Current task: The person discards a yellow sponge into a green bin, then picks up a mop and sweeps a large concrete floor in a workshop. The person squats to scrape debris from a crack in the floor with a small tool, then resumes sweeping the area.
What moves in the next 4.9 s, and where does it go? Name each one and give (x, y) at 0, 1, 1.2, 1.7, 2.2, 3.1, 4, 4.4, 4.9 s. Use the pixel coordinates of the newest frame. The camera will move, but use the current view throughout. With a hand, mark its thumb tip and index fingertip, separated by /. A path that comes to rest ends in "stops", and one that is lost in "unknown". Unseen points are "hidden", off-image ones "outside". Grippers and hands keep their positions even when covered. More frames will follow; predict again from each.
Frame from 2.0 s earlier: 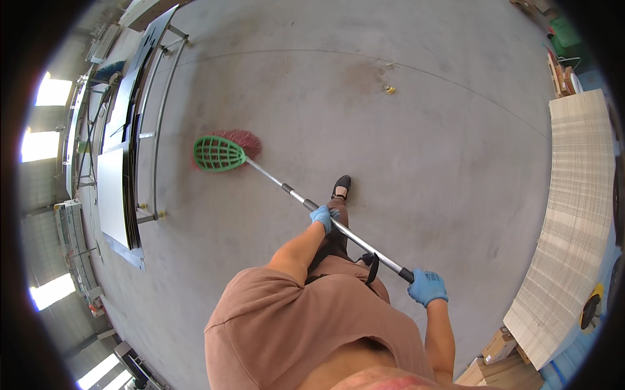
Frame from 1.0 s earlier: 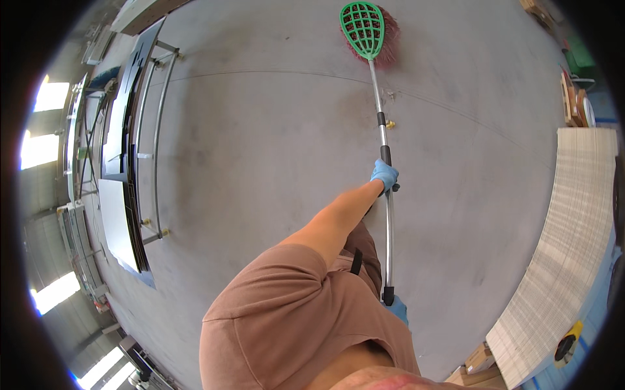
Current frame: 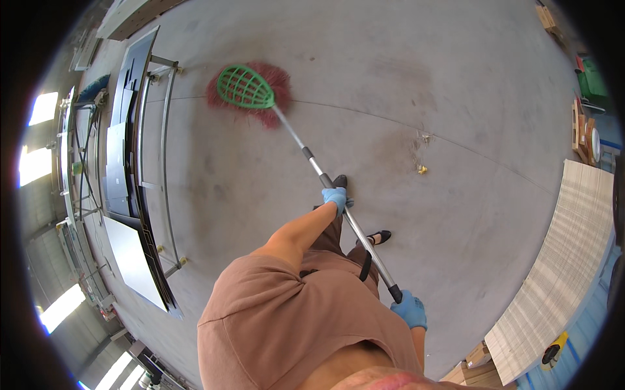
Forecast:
mop with green frame, red fringe and metal handle: (308, 153) (324, 86) (250, 88) (242, 50) outside outside outside outside outside
left hand: (342, 188)/(339, 190) (357, 142)/(348, 140) (294, 125)/(296, 127) (277, 83)/(278, 88) (356, 30)/(352, 37) outside outside outside outside
right hand: (397, 304)/(401, 299) (370, 283)/(377, 276) (354, 223)/(359, 221) (320, 124)/(329, 131) (337, 40)/(348, 54) outside outside outside unknown

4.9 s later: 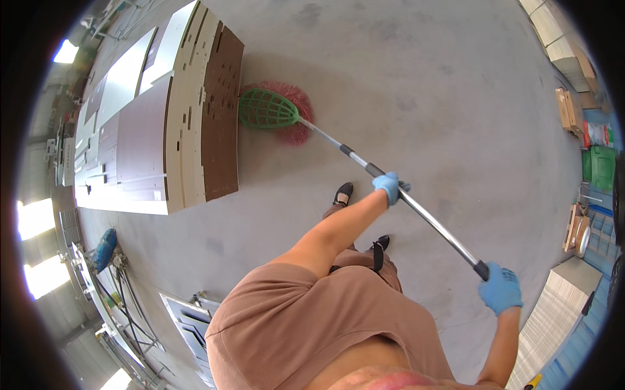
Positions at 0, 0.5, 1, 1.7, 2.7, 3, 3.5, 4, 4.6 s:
mop with green frame, red fringe and metal handle: (346, 150) (348, 99) (439, 153) (416, 153) (357, 33) (416, 57) (466, 161) (444, 207) (458, 242)
left hand: (395, 176)/(396, 179) (369, 140)/(369, 145) (424, 198)/(419, 195) (407, 205)/(401, 201) (358, 74)/(354, 78) (397, 100)/(394, 100) (422, 187)/(419, 182) (396, 228)/(394, 224) (418, 237)/(414, 234)
right hand: (486, 281)/(488, 274) (412, 250)/(417, 245) (369, 298)/(376, 298) (355, 323)/(362, 315) (370, 127)/(379, 131) (366, 139)/(373, 149) (345, 207)/(344, 218) (304, 311)/(314, 306) (378, 334)/(385, 326)

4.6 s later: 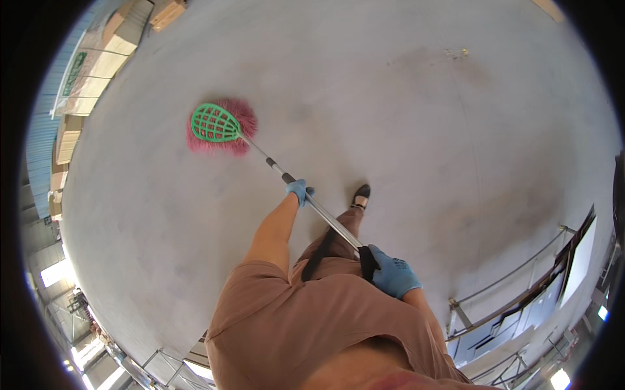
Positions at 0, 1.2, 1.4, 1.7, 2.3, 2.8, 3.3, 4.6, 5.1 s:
mop with green frame, red fringe and metal handle: (270, 162) (454, 119) (417, 136) (394, 177) (478, 184) (495, 147) (410, 113) (411, 60) (479, 106)
left hand: (303, 181)/(303, 184) (466, 165)/(458, 164) (438, 181)/(439, 183) (401, 201)/(405, 204) (485, 227)/(480, 228) (497, 194)/(490, 190) (420, 157)/(420, 158) (408, 107)/(402, 107) (464, 152)/(456, 148)
right hand: (373, 265)/(372, 246) (506, 277)/(505, 261) (513, 274)/(509, 259) (512, 258)/(506, 246) (533, 317)/(532, 306) (510, 299)/(512, 286) (494, 256)/(494, 239) (471, 182)/(469, 173) (474, 265)/(479, 252)

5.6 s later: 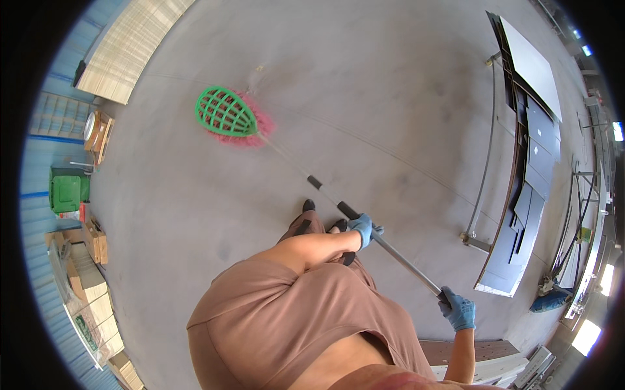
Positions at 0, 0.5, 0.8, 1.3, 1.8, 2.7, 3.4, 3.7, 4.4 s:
mop with green frame, red fringe and metal handle: (314, 182) (311, 97) (355, 52) (407, 5) outside outside outside outside outside
left hand: (365, 214)/(366, 217) (355, 133)/(357, 139) (385, 97)/(383, 102) (423, 38)/(421, 42) (405, 3)/(405, 7) outside outside outside outside
right hand: (442, 304)/(445, 290) (440, 210)/(442, 199) (446, 163)/(449, 157) (459, 36)/(458, 45) outside outside (462, 0)/(459, 3) outside outside

